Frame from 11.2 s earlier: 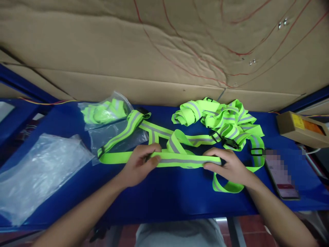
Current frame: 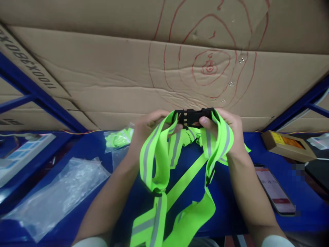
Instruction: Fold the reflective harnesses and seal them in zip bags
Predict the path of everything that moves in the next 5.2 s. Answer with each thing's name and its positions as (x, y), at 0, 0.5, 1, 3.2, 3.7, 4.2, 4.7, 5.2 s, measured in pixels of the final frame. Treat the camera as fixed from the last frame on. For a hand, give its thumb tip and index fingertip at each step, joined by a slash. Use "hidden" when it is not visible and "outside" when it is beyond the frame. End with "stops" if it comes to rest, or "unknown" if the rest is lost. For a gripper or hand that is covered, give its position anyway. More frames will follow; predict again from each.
neon green reflective harness with black buckle: (177, 178) (177, 169) (188, 170) (173, 176) (184, 172) (181, 187) (176, 189) (171, 183)
left hand: (184, 130)/(178, 121) (179, 125)/(179, 114) (186, 135)/(191, 120) unknown
right hand: (196, 122)/(199, 120) (218, 127)/(208, 108) (207, 126)/(197, 121) (227, 134)/(226, 132) (227, 141)/(226, 138) (241, 164)/(240, 162) (243, 170)/(242, 166) (249, 177)/(245, 171)

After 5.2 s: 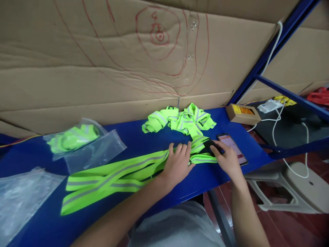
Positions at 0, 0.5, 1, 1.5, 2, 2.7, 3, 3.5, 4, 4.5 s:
neon green reflective harness with black buckle: (144, 170) (140, 168) (142, 170) (138, 173) (128, 173) (140, 170) (136, 170) (137, 170) (151, 179) (150, 184)
left hand: (194, 162)/(190, 144) (191, 171)/(192, 153) (211, 177)/(204, 146) (191, 168)/(189, 155) (185, 166)/(187, 157) (194, 173)/(189, 153) (191, 170)/(184, 152) (192, 181)/(181, 152) (192, 176)/(185, 154) (200, 191)/(190, 164)
right hand: (212, 146)/(210, 142) (216, 158)/(217, 154) (213, 157)/(212, 152) (213, 157)/(211, 151) (198, 160)/(196, 151) (203, 155)/(207, 145) (192, 165)/(189, 154) (186, 161)/(195, 154) (201, 159)/(200, 151) (194, 163)/(193, 160)

